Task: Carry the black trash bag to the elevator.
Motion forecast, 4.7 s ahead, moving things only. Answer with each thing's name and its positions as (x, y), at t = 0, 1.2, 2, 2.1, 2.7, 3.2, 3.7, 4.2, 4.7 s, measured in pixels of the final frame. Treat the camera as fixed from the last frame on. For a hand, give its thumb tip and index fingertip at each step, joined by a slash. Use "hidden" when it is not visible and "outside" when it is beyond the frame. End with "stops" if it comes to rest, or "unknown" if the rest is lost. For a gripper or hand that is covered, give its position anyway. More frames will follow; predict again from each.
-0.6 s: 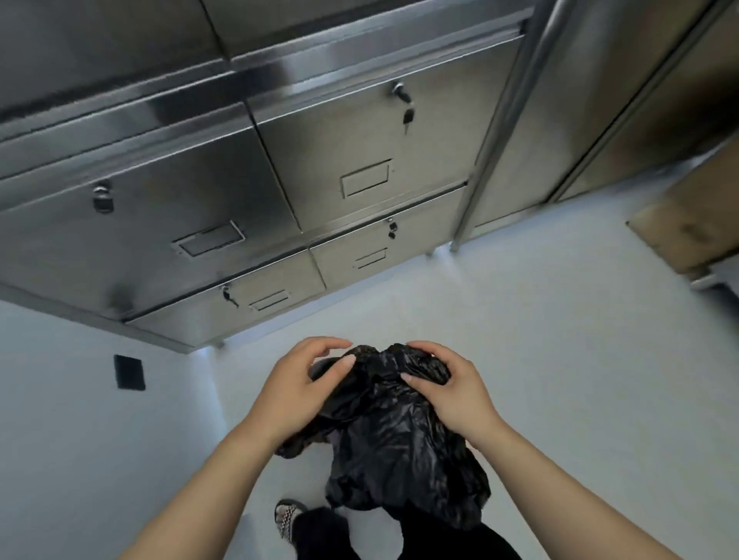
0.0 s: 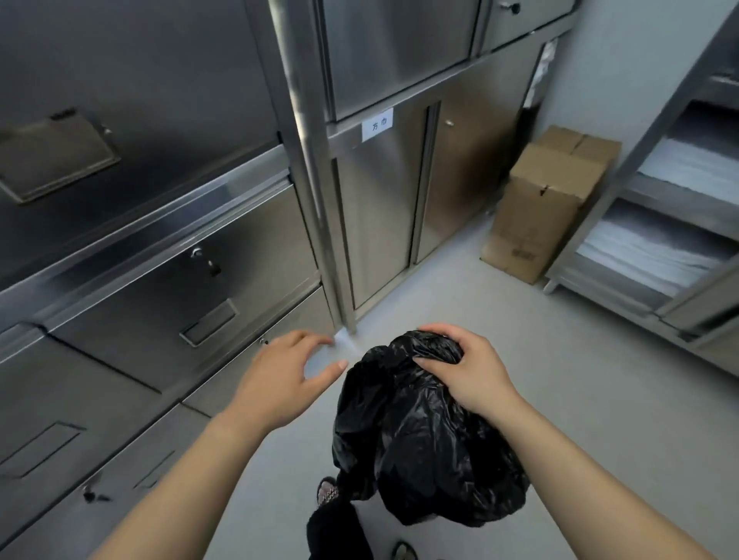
black plastic trash bag: (421, 430) (515, 125) (608, 55) (610, 49) (612, 64) (638, 41) outside outside outside
left hand: (344, 361)/(335, 340) (473, 109)/(473, 99) (562, 51)/(564, 49) (565, 48)/(568, 44) (578, 65)/(580, 64) (594, 4)/outside outside outside outside
right hand: (412, 360)/(416, 336) (570, 60)/(576, 46) outside outside outside outside outside outside outside

